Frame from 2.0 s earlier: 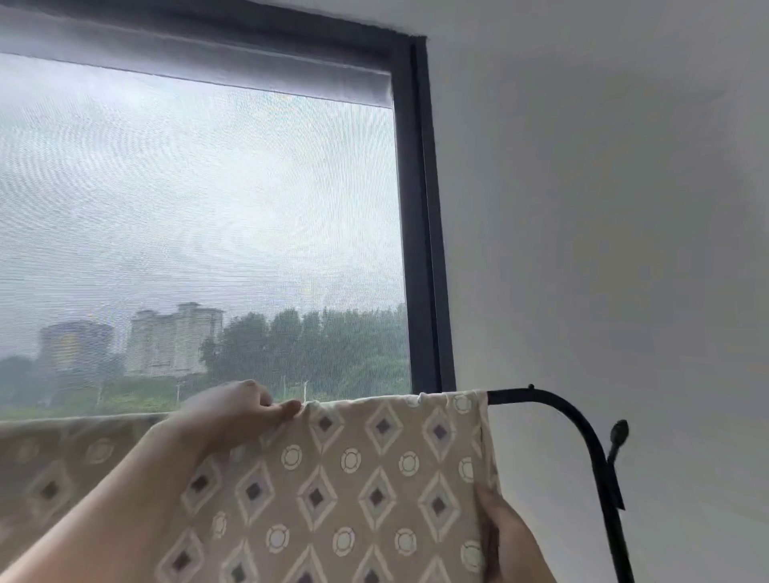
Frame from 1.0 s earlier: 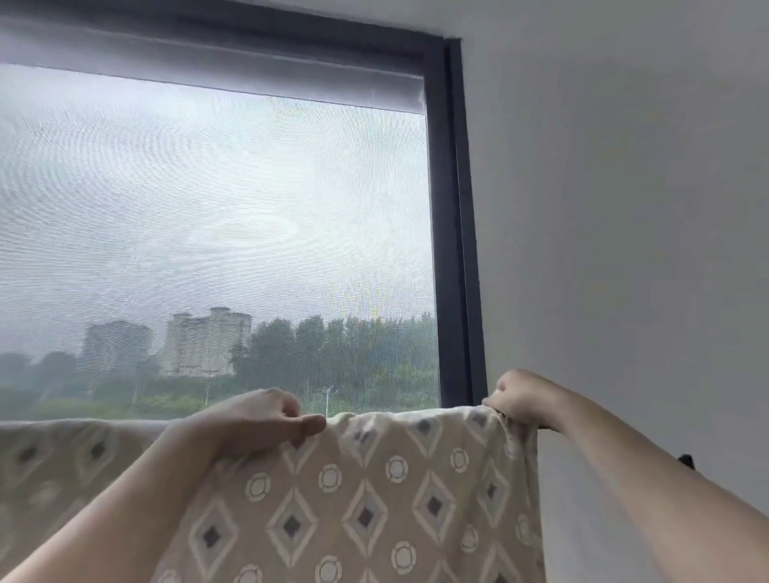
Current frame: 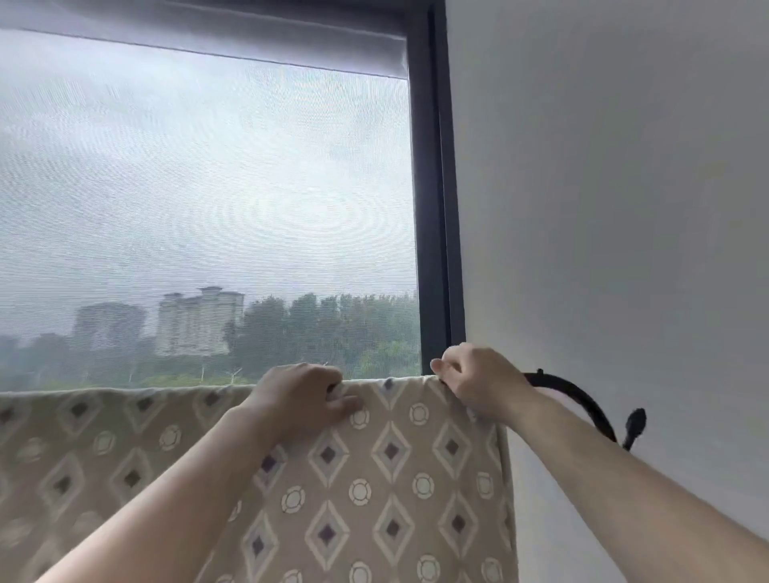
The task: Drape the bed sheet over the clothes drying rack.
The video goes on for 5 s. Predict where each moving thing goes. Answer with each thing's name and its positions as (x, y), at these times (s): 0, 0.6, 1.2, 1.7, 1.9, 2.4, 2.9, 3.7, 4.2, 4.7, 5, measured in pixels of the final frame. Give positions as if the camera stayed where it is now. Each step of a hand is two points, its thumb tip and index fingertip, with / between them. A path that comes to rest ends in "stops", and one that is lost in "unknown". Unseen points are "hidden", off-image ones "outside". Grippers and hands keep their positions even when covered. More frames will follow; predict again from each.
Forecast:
beige diamond-patterned bed sheet: (300, 499) (313, 488) (304, 479) (286, 481) (274, 480) (238, 469) (209, 470) (135, 467) (105, 464) outside outside
left hand: (364, 391)/(323, 391) (370, 389)/(329, 398) (366, 369)/(332, 383) (314, 372)/(289, 386) (259, 385)/(223, 405) (264, 383)/(214, 412) (247, 409)/(232, 394) (99, 415)/(63, 409) (127, 409)/(101, 395) outside outside
right hand: (437, 356)/(450, 381) (469, 430)/(469, 439) (484, 352)/(500, 361) (429, 383)/(464, 395) (425, 385)/(459, 398) (308, 391)/(348, 401) (296, 406)/(351, 400) (245, 397)/(298, 404) (145, 394)/(161, 389) (106, 404)/(139, 401) (67, 409)/(92, 404)

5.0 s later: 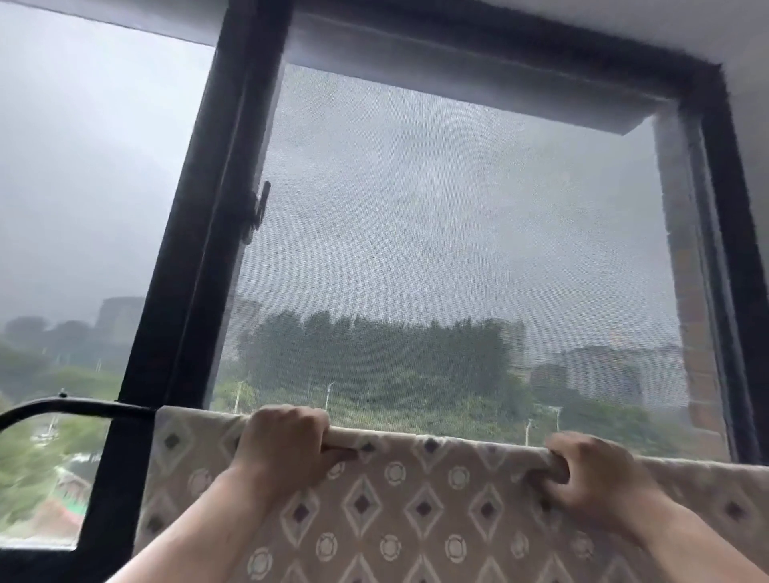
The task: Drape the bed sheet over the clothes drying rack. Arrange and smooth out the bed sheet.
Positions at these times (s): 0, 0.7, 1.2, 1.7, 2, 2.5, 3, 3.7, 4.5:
beige diamond-patterned bed sheet: (433, 517) (372, 520) (342, 509) (339, 520) (390, 539) outside outside outside outside
left hand: (368, 454)/(311, 445) (290, 450)/(232, 439) (243, 434)/(203, 438) (246, 448)/(209, 441) (217, 492)/(188, 439) outside outside outside outside
right hand: (526, 472)/(563, 473) (375, 442)/(385, 444) (290, 439)/(308, 436) (283, 440)/(307, 432) (288, 513)/(292, 454) outside outside outside outside

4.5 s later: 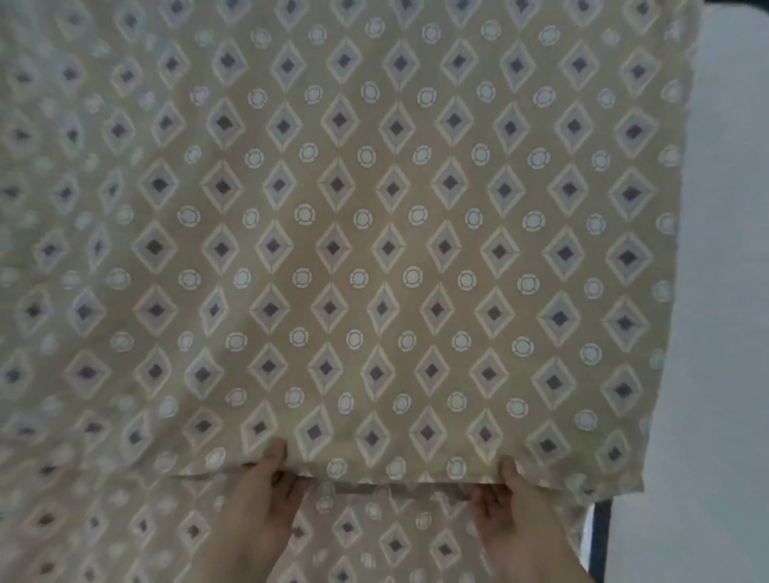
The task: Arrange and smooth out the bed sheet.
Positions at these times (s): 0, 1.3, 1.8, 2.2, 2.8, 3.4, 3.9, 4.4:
beige diamond-patterned bed sheet: (324, 264) (337, 279) (329, 311) (277, 327) (262, 353) (289, 310) (277, 355) (278, 394)
left hand: (287, 440)/(290, 430) (232, 452)/(233, 452) (166, 471)/(171, 465) (176, 467)/(184, 461) (198, 469)/(199, 468) (155, 502)/(165, 492) (124, 508)/(123, 519) (139, 569)/(148, 574)
right hand: (495, 451)/(487, 457) (607, 494)/(600, 475) (428, 495)/(430, 467) (320, 474)/(327, 473) (332, 477)/(332, 476) (349, 516)/(339, 526) (400, 527)/(395, 527) (404, 580)/(396, 576)

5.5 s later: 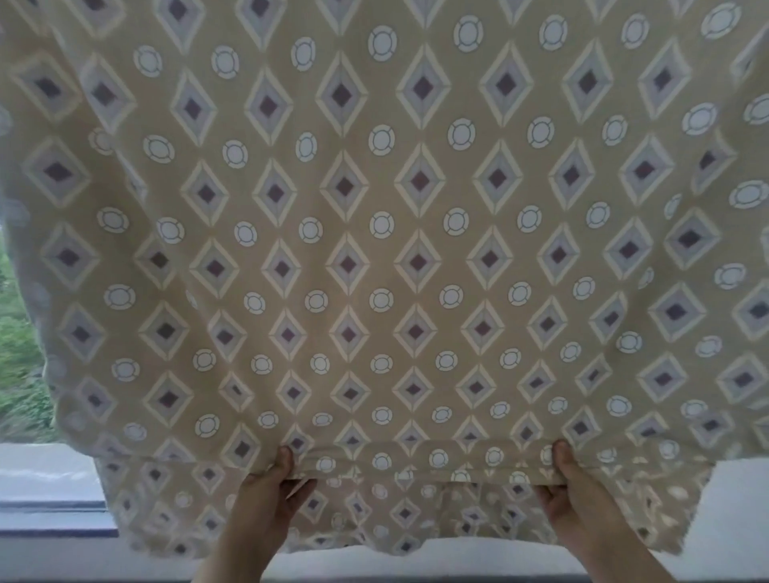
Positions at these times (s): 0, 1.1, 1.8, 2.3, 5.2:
beige diamond-patterned bed sheet: (384, 252) (388, 272) (385, 242) (372, 242) hidden
left hand: (288, 450)/(301, 448) (306, 473)/(310, 467) (276, 437)/(285, 428) (267, 461)/(281, 438) unknown
right hand: (551, 440)/(541, 436) (538, 467)/(531, 458) (519, 465)/(498, 497) (409, 457)/(392, 479) unknown

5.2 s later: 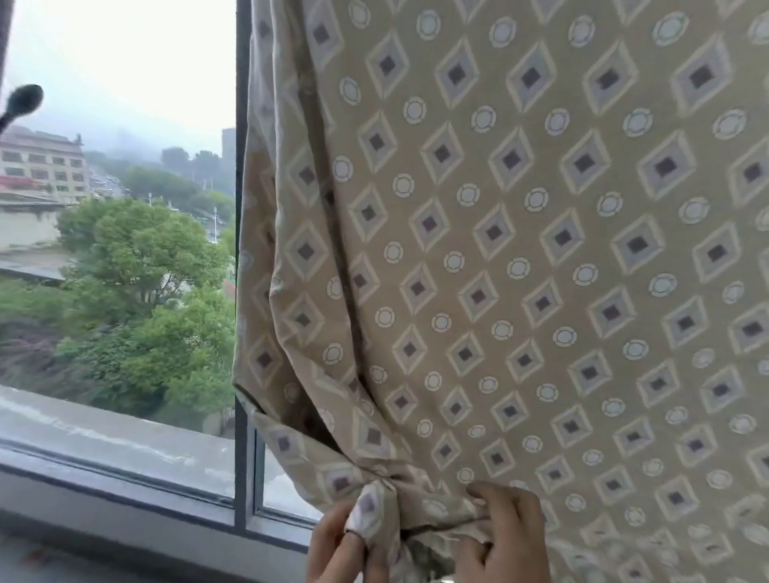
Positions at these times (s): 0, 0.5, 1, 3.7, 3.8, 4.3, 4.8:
beige diamond-patterned bed sheet: hidden (699, 218) outside (402, 384) (398, 398) (421, 414) (518, 391)

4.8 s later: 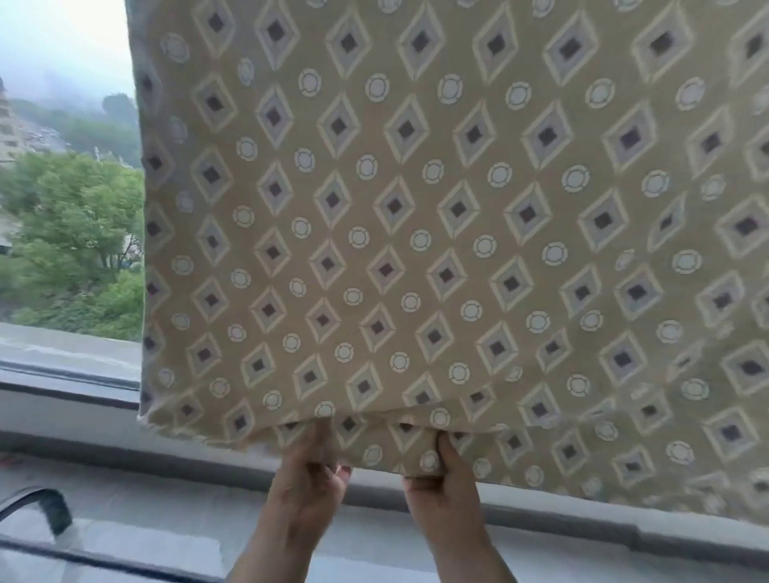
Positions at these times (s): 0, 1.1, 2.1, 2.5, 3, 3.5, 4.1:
beige diamond-patterned bed sheet: (451, 228) (540, 266) (592, 242) (599, 249) (607, 256) (606, 267) (577, 263)
left hand: (326, 412)/(330, 403) (504, 421)/(488, 415) (555, 406)/(560, 398) (592, 440)/(600, 432) (588, 447)/(600, 444) (603, 424)/(611, 423) (575, 418)/(559, 418)
right hand: (432, 426)/(431, 412) (568, 438)/(563, 419) (715, 441)/(691, 425) (726, 466)/(704, 447) outside outside (689, 461)/(673, 444)

